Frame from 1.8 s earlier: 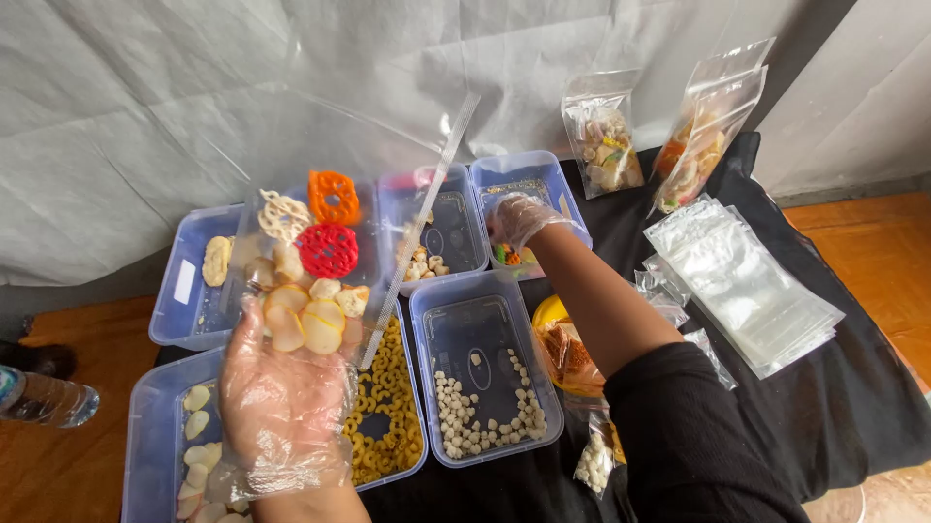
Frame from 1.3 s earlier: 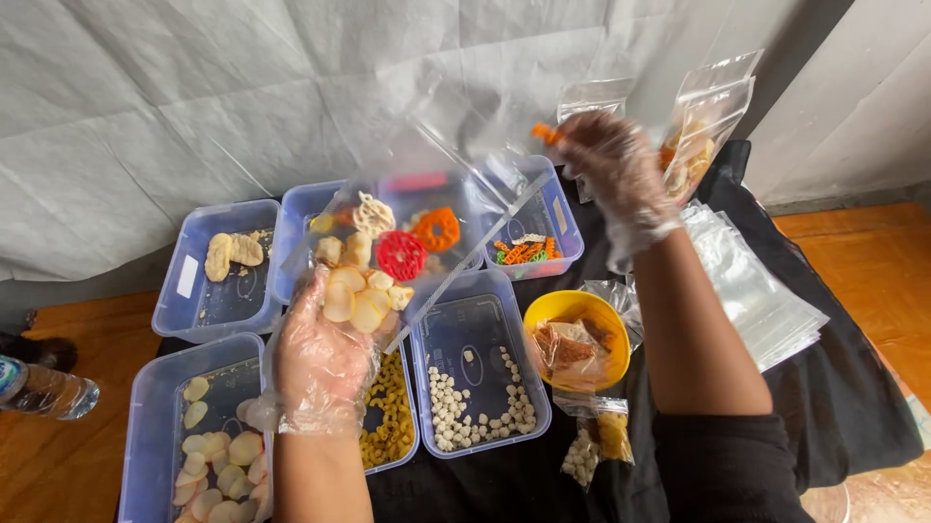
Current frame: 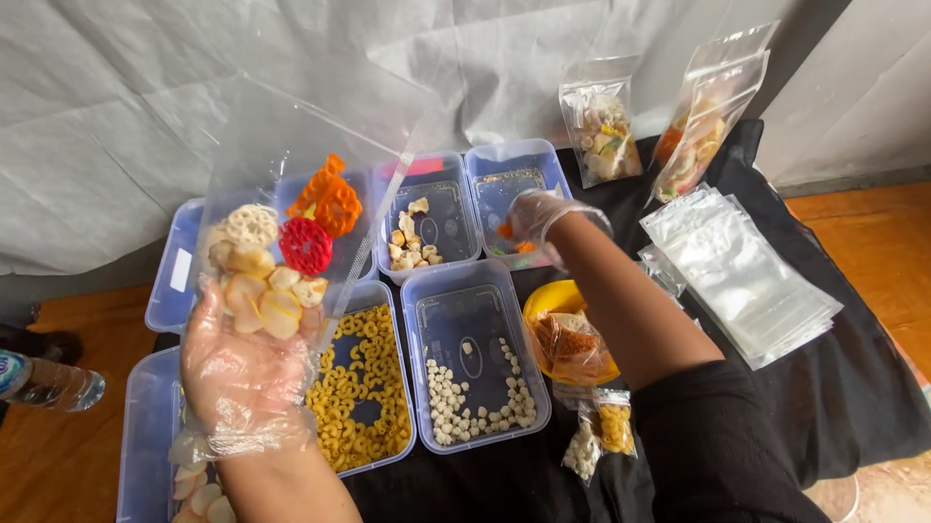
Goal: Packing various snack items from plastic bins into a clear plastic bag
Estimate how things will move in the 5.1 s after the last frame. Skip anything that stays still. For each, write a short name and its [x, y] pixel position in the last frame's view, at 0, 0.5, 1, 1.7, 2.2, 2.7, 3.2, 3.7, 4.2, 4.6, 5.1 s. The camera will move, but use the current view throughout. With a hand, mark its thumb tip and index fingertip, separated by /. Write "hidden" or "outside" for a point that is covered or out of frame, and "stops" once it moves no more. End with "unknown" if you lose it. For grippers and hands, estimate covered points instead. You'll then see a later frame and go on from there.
large clear zip pouch of snacks: [308, 203] [378, 214] [401, 214] [309, 198] [324, 199] [46, 262] outside outside [215, 227] [347, 273] [481, 421]
orange lattice stick cracker: [317, 186] [383, 202] [417, 213] [263, 210] [278, 212] outside outside outside [151, 236] [295, 257] [430, 384]
orange lattice stick cracker: [506, 230] [539, 176] [462, 184] [292, 248] [307, 247] [62, 312] outside outside [209, 278] [316, 310] [450, 438]
orange lattice stick cracker: hidden hidden hidden hidden [439, 67] [116, 294] outside [8, 304] [262, 267] [363, 322] [482, 471]
large oval beige cracker: [232, 244] [232, 244] [232, 244] [232, 244] [232, 244] [219, 240] [208, 236] [210, 234] [282, 65] [404, 214] [498, 396]
left hand: [211, 285]/[241, 262] [259, 260]/[289, 268] [295, 262]/[332, 259] [221, 278]/[253, 279] [229, 271]/[271, 254] outside/[10, 289] outside outside [113, 303]/[145, 276] [237, 313]/[260, 272] [370, 420]/[393, 375]
right hand: [501, 243]/[508, 233] [518, 180]/[527, 165] [483, 80]/[478, 88] [500, 245]/[525, 212] [449, 72]/[460, 65] [268, 101]/[286, 83] [210, 256]/[195, 218] [213, 242]/[203, 221] [292, 69]/[287, 52] [420, 226]/[409, 221] [561, 407]/[524, 397]

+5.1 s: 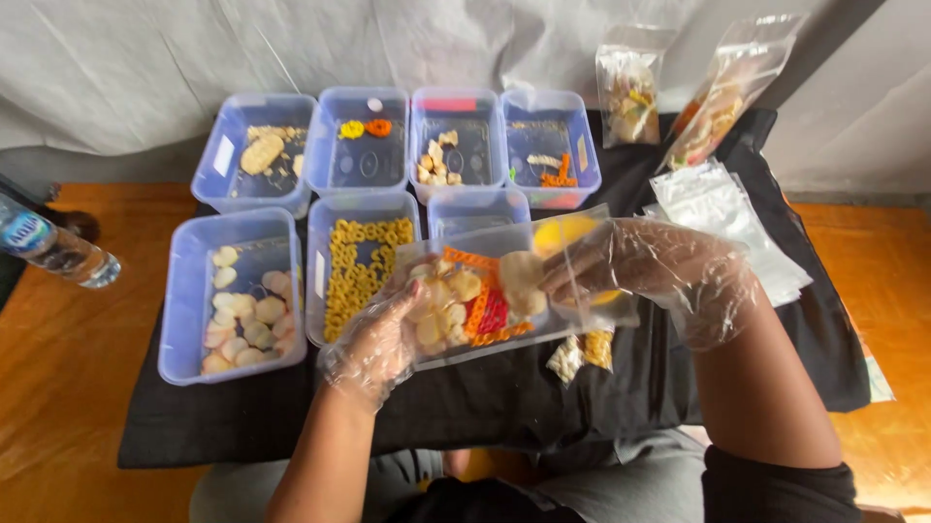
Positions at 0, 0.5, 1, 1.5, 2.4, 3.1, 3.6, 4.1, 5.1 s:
large clear zip pouch of snacks: [509, 291] [471, 402] [480, 384] [484, 391] [479, 391] [485, 400] [490, 415] [471, 379] [458, 354]
orange lattice stick cracker: [468, 259] [433, 373] [444, 360] [456, 369] [443, 371] [454, 379] [443, 380] [413, 353] [399, 345]
orange lattice stick cracker: [479, 305] [447, 412] [458, 396] [462, 408] hidden hidden hidden hidden hidden
orange lattice stick cracker: [502, 334] [470, 440] [478, 424] [478, 434] [471, 435] [480, 442] [478, 454] [460, 420] [457, 398]
large oval beige cracker: [522, 280] [487, 393] [496, 384] [501, 387] [492, 382] [503, 394] [495, 386] [487, 378] [475, 360]
small sachet of yellow macaroni: [598, 346] [598, 347] [619, 355] [522, 410] [482, 412] [487, 422] [475, 431] [450, 399] [445, 381]
small sachet of white balls: [566, 357] [566, 357] [566, 357] [566, 357] [561, 370] [514, 386] [487, 393] [457, 358] [442, 340]
pale seasoning sachet: hidden hidden hidden hidden hidden hidden [578, 276] [588, 252] [477, 323]
left hand: [418, 273]/[434, 251] [387, 395]/[400, 364] [398, 387]/[409, 356] [405, 388]/[417, 358] [391, 384]/[408, 358] [406, 397]/[422, 365] [402, 400]/[429, 372] [380, 373]/[397, 347] [377, 351]/[402, 338]
right hand: [581, 282]/[549, 276] [596, 356]/[595, 318] [616, 360]/[619, 338] [540, 415]/[538, 407] [557, 380]/[562, 355] [545, 397]/[549, 395] [542, 439]/[507, 409] [598, 247]/[581, 240] [515, 339]/[491, 337]

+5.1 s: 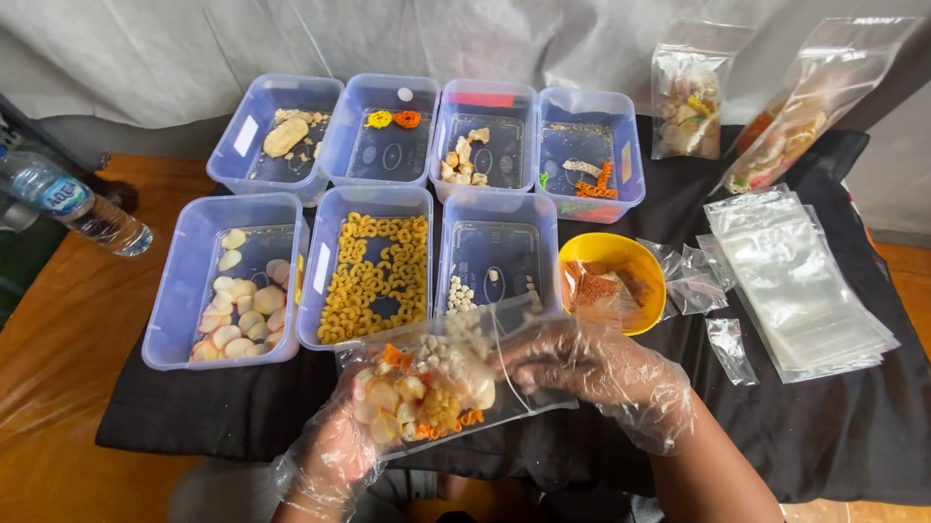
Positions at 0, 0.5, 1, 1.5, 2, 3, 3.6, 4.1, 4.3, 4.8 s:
large clear zip pouch of snacks: [454, 378] [464, 386] [456, 378] [458, 376] [467, 377] [493, 420] [510, 511] outside outside outside
orange lattice stick cracker: [394, 356] [404, 359] [400, 357] [401, 358] [407, 355] [439, 429] hidden hidden hidden hidden
small sachet of white balls: [444, 356] [454, 358] [450, 357] [452, 357] [456, 357] [491, 397] hidden hidden hidden hidden
pale seasoning sachet: [473, 349] [464, 356] [467, 353] [473, 356] [470, 354] [508, 392] hidden hidden hidden hidden
red chili powder sachet: [596, 295] [596, 295] [595, 292] [604, 283] [498, 392] [522, 432] [533, 522] hidden hidden hidden
left hand: [369, 360]/[400, 348] [358, 375]/[382, 349] [360, 369]/[403, 351] [361, 387]/[377, 353] [368, 384]/[385, 349] [354, 427]/[437, 390] [511, 516]/[517, 469] outside/[527, 520] outside/[528, 522] outside
right hand: [519, 373]/[490, 365] [561, 388]/[512, 362] [627, 283]/[583, 287] [609, 289]/[611, 265] [544, 389]/[511, 387] [563, 401]/[548, 420] outside/[565, 434] outside outside outside

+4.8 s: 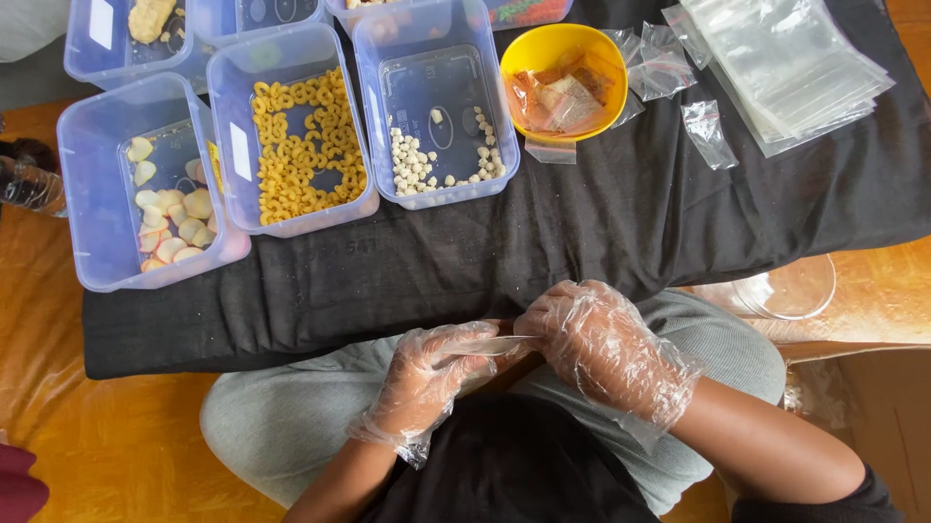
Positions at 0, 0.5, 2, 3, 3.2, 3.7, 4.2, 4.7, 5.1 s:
large clear zip pouch of snacks: [487, 356] [484, 356] [436, 361] [391, 296] [400, 286] [389, 295] [408, 292] [425, 241] [470, 227]
large oval beige cracker: hidden hidden hidden hidden hidden hidden hidden [409, 195] [455, 186]
small sachet of white balls: hidden hidden hidden [351, 318] [367, 289] [347, 288] [409, 251] [464, 218] [511, 231]
pale seasoning sachet: hidden hidden hidden [348, 297] [364, 270] [343, 271] hidden hidden hidden
red chili powder sachet: hidden hidden hidden [397, 274] [417, 251] [408, 246] hidden hidden hidden
left hand: [489, 360]/[492, 335] [491, 354]/[500, 334] [415, 348]/[430, 347] [249, 259]/[267, 264] [355, 312]/[332, 246] [379, 333]/[377, 281] [403, 312]/[467, 304] [438, 321]/[415, 264] [465, 300]/[444, 263]
right hand: [524, 331]/[523, 337] [509, 335]/[504, 335] [455, 338]/[446, 336] [399, 352]/[406, 256] [395, 360]/[410, 295] [397, 356]/[383, 306] [410, 290]/[422, 207] [400, 303]/[434, 186] [449, 288]/[467, 211]

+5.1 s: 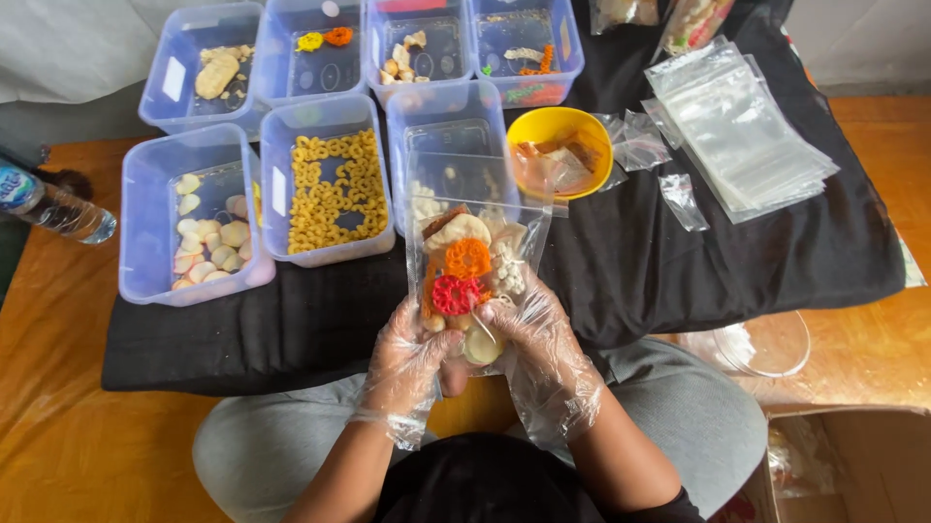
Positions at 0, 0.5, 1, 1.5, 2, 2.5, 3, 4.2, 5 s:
large clear zip pouch of snacks: [473, 264] [814, 303] [846, 484] [804, 512] hidden hidden hidden hidden hidden
large oval beige cracker: [463, 230] [801, 288] hidden hidden hidden hidden hidden hidden hidden
small sachet of white balls: [508, 270] [834, 343] hidden hidden hidden hidden hidden hidden hidden
small clear zip bag: [682, 202] [682, 202] [682, 202] [682, 202] [682, 202] [432, 43] [417, 106] [432, 141] [426, 115]
left hand: [464, 331]/[447, 298] [731, 381]/[723, 298] [821, 442]/[837, 427] [692, 347]/[709, 323] [286, 244]/[275, 214] [326, 119]/outside [410, 118]/[410, 12] [419, 129]/[427, 116] [404, 102]/[419, 67]
right hand: [454, 310]/[472, 249] [793, 339]/[803, 328] [795, 489]/[807, 493] [790, 512]/[790, 499] [642, 136]/[659, 73] outside [396, 71]/[395, 70] [427, 143]/[407, 112] [456, 175]/[469, 149]

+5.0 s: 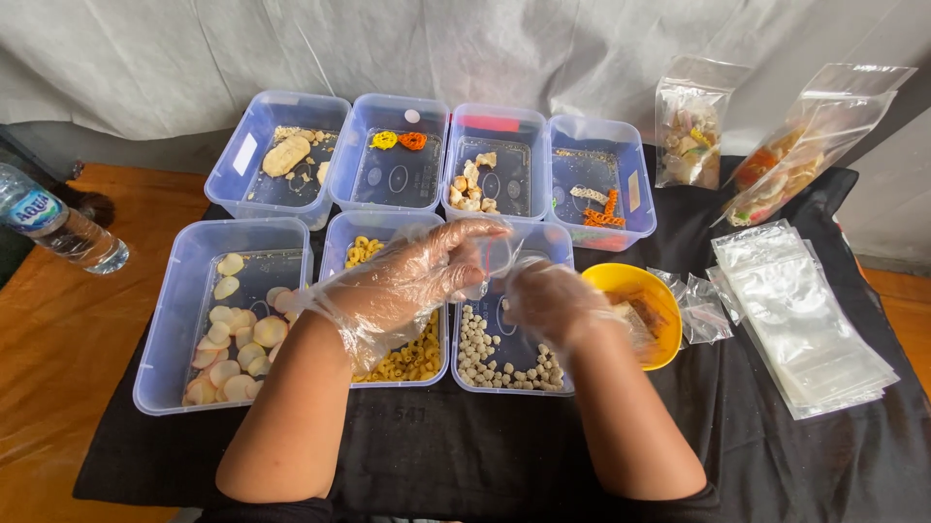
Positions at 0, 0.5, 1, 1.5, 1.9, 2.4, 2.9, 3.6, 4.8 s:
small clear zip bag: [492, 261] [499, 262] [504, 261] [522, 258] [518, 265] [478, 282] [476, 309] [491, 305] [493, 319]
left hand: [488, 272]/[507, 234] [509, 277]/[513, 233] [521, 258]/[512, 232] [531, 267]/[528, 249] [533, 271]/[512, 243] [487, 258]/[466, 227] [497, 316]/[473, 284] [501, 318]/[508, 300] [512, 326]/[502, 286]
right hand: [504, 316]/[522, 291] [523, 334]/[506, 312] [525, 285]/[522, 289] [541, 245]/[533, 231] [530, 298]/[528, 282] [474, 378]/[486, 331] [517, 344]/[510, 342] [530, 292]/[515, 273] [517, 377]/[526, 369]

